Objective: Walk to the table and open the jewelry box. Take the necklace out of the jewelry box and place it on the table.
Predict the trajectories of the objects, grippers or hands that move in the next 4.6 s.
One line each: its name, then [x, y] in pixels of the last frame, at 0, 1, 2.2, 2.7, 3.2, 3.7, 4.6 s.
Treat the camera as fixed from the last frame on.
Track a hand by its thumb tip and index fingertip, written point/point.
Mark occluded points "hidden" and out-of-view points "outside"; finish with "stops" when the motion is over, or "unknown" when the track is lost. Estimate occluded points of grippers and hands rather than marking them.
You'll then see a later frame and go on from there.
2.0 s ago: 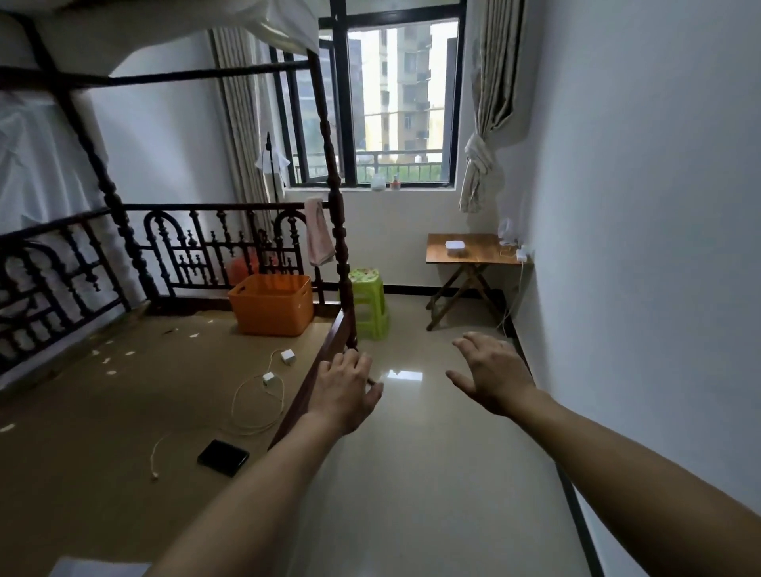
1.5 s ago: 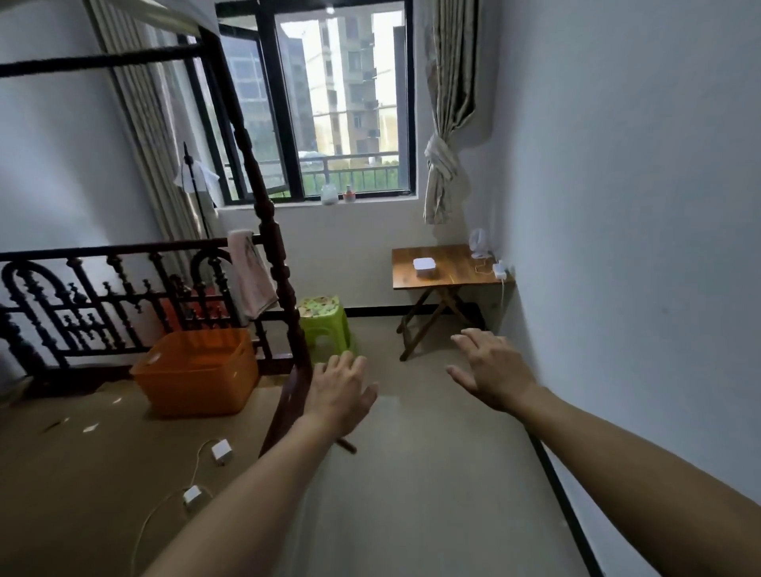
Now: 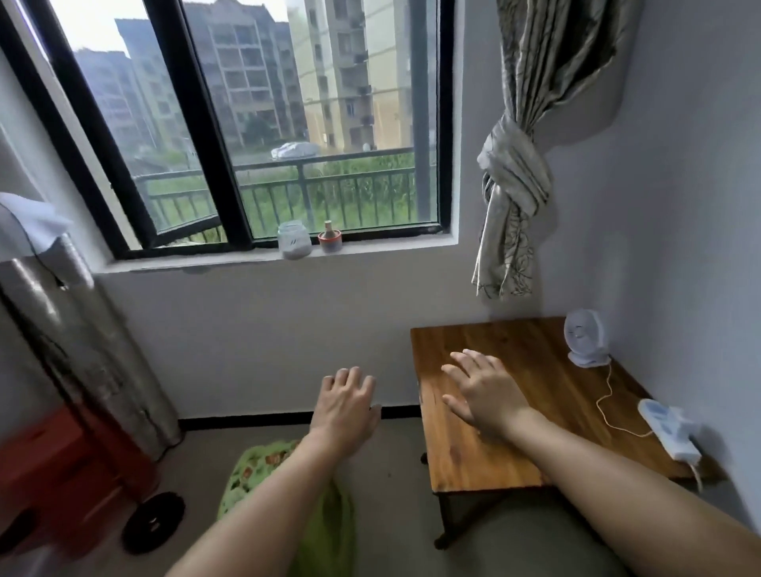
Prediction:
clear jewelry box with white lid: [491, 405] [491, 405] [485, 403] [479, 401] [501, 416] [506, 421] [496, 404]
left hand: [376, 408]/[368, 393] [460, 310]/[463, 306] [459, 390]/[472, 376] [454, 391]/[466, 375] [461, 394]/[473, 381] [460, 392]/[473, 380] [443, 386]/[453, 383]
right hand: [450, 403]/[454, 381] [486, 323]/[500, 319] [465, 407]/[488, 413] [491, 382]/[508, 388] [539, 406]/[564, 412] [522, 409]/[543, 415] [495, 397]/[494, 397]

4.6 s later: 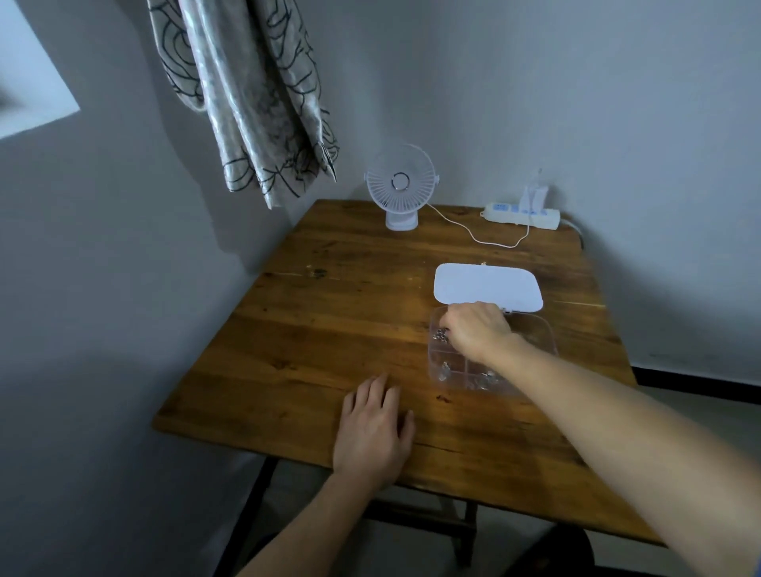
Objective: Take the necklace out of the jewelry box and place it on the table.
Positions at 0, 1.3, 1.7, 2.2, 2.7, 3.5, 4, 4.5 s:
silver chain necklace with charms: [441, 335] [378, 406] [300, 393] [327, 335] [310, 330] [306, 359] stops
left hand: [415, 406]/[402, 383] [309, 437]/[304, 428] [273, 412]/[270, 407] [310, 382]/[310, 383] [263, 400]/[258, 406] [270, 429]/[269, 431] [395, 413]/[387, 404] [410, 420]/[397, 408]
right hand: [461, 329]/[451, 332] [371, 350]/[366, 355] [321, 355]/[318, 358] [347, 295]/[343, 298] [357, 267]/[350, 271] [335, 307]/[344, 301] [453, 314]/[454, 312] [522, 342]/[514, 337]

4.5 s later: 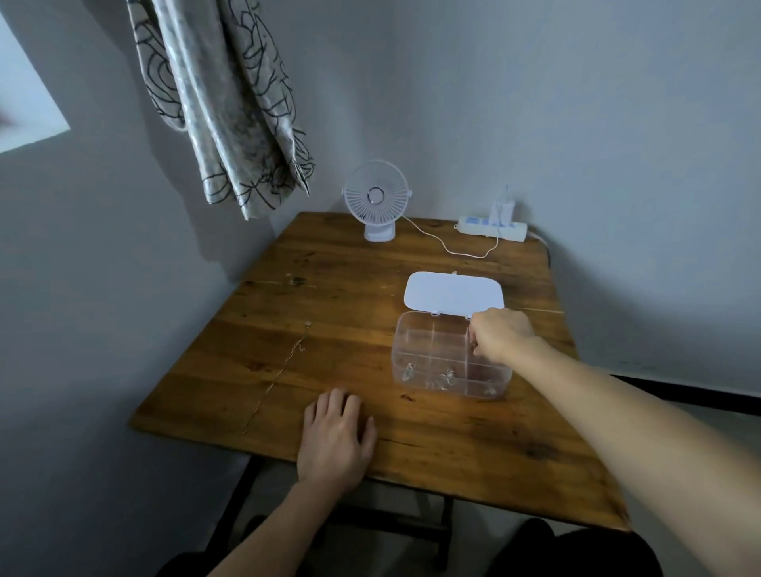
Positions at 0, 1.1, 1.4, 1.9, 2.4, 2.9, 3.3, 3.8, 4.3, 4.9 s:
thin gold necklace: hidden [344, 361] [337, 406] [332, 409] [385, 324] [399, 330] [343, 338] [327, 360] [330, 354] [330, 354]
left hand: [373, 417]/[364, 407] [289, 423]/[291, 411] [276, 438]/[281, 436] [281, 435]/[282, 432] [364, 412]/[361, 392] [381, 382]/[388, 394] [286, 401]/[300, 396] [292, 421]/[290, 425] [307, 428]/[305, 425] [352, 420]/[347, 421]
right hand: [483, 345]/[476, 340] [336, 351]/[331, 351] [338, 389]/[333, 387] [334, 385]/[333, 387] [384, 313]/[378, 318] [415, 278]/[408, 282] [378, 290]/[375, 294] [342, 304]/[342, 306] [362, 287]/[365, 285] [404, 376]/[402, 361]

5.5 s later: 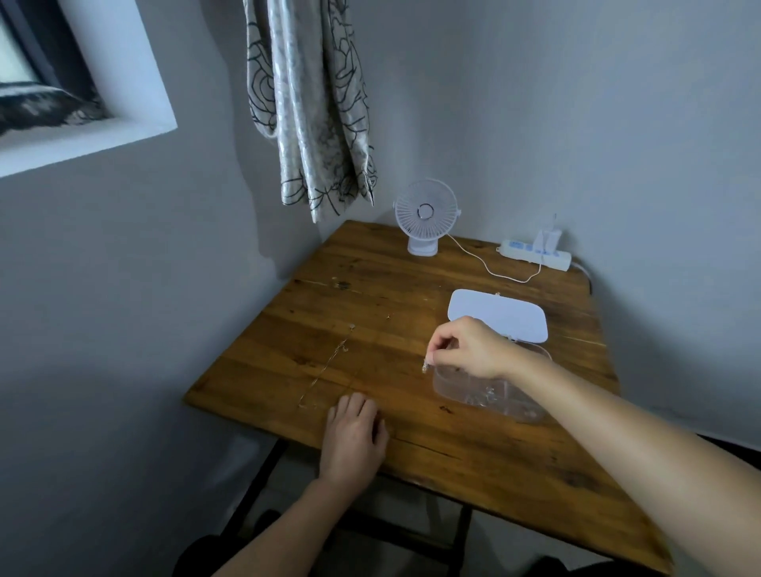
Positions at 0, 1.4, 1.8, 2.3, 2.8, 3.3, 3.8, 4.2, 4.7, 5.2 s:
thin silver necklace: [426, 366] [386, 405] [373, 381] [378, 377] [376, 380] [391, 373] stops
silver necklace with chunky pendant: [489, 395] [489, 395] [489, 395] [489, 395] [489, 395] [489, 395] [491, 396] [508, 370] [491, 340] [438, 368]
left hand: [383, 419]/[385, 414] [340, 447]/[345, 437] [346, 417]/[350, 413] [365, 424]/[369, 427] [355, 442]/[362, 433] [438, 403]/[433, 371] [443, 405]/[437, 361] [444, 411]/[437, 362] [461, 407]/[446, 356] [395, 408]/[409, 406]
right hand: [426, 358]/[427, 361] [388, 363]/[383, 365] [384, 344]/[383, 349] [390, 342]/[391, 345] [396, 335]/[396, 326] [495, 378]/[494, 374] [488, 388]/[487, 389] [514, 355]/[508, 357] [495, 311]/[490, 311] [455, 317]/[449, 315]

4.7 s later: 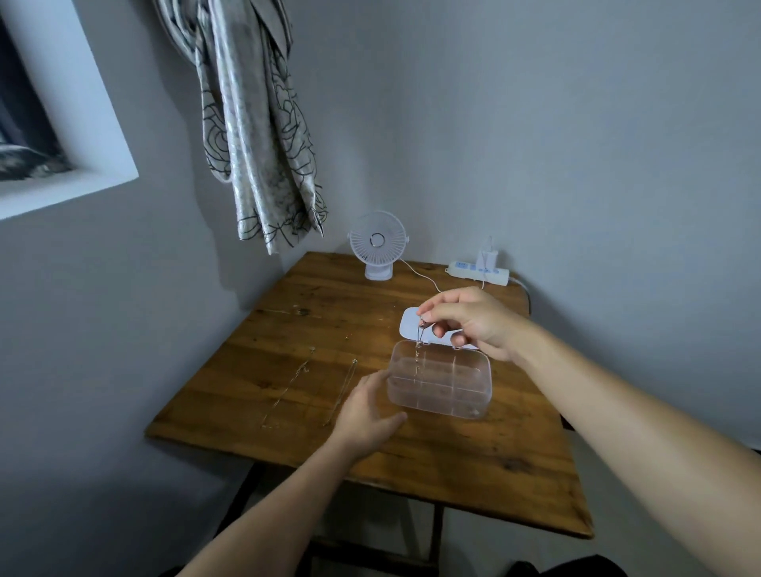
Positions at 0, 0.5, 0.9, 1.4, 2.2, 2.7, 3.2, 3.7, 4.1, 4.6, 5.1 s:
silver necklace with chunky pendant: [419, 343] [384, 373] [370, 359] [368, 363] [366, 392] stops
fine necklace with small pendant: [474, 410] [474, 410] [474, 410] [474, 410] [474, 410] [474, 410] [474, 410] [474, 393] [474, 379] [474, 360] [409, 447]
left hand: [406, 408]/[392, 364] [348, 414]/[359, 411] [356, 407]/[347, 376] [349, 403]/[358, 400] [356, 446]/[352, 452] [375, 427]/[372, 423] [414, 410]/[409, 371] [419, 406]/[411, 369] [425, 408]/[417, 369] [429, 402]/[424, 365] [367, 441]/[373, 434]
right hand: [423, 319]/[419, 320] [397, 329]/[392, 328] [373, 338]/[366, 343] [386, 329]/[378, 331] [372, 359]/[370, 357] [436, 346]/[436, 337] [488, 362]/[489, 356] [479, 397]/[484, 381] [481, 385]/[478, 388] [481, 345]/[474, 346] [421, 420]/[414, 422]

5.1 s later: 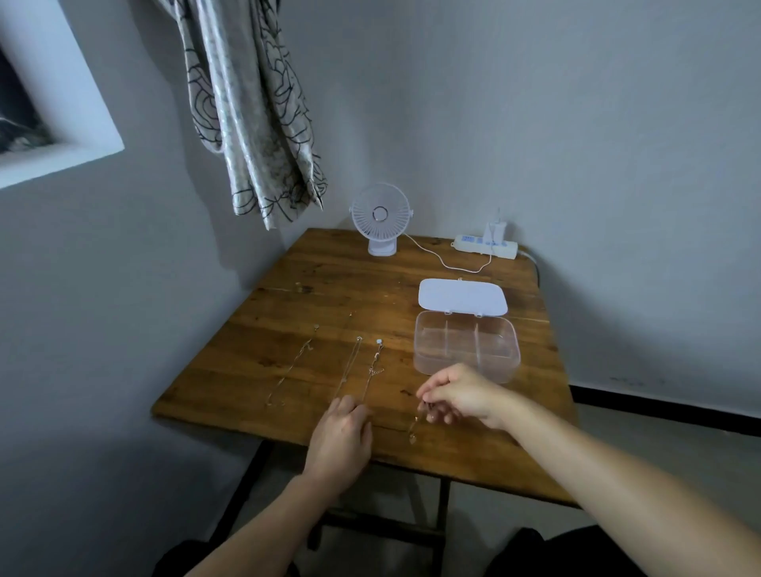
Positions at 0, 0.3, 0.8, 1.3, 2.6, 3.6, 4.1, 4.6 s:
fine necklace with small pendant: [415, 424] [417, 429] [409, 428] [449, 360] [284, 347] [281, 352] [388, 290] [471, 324]
left hand: [373, 418]/[379, 411] [389, 424]/[390, 419] [366, 425]/[372, 422] [452, 407]/[455, 389] [242, 393]/[242, 399] [247, 397]/[244, 392] [308, 375]/[303, 361] [433, 363]/[424, 337]
right hand: [428, 397]/[420, 399] [449, 400]/[441, 392] [414, 430]/[417, 429] [458, 337]/[451, 336] [310, 298]/[309, 298] [285, 327]/[285, 329] [379, 239]/[375, 243] [474, 261]/[480, 265]

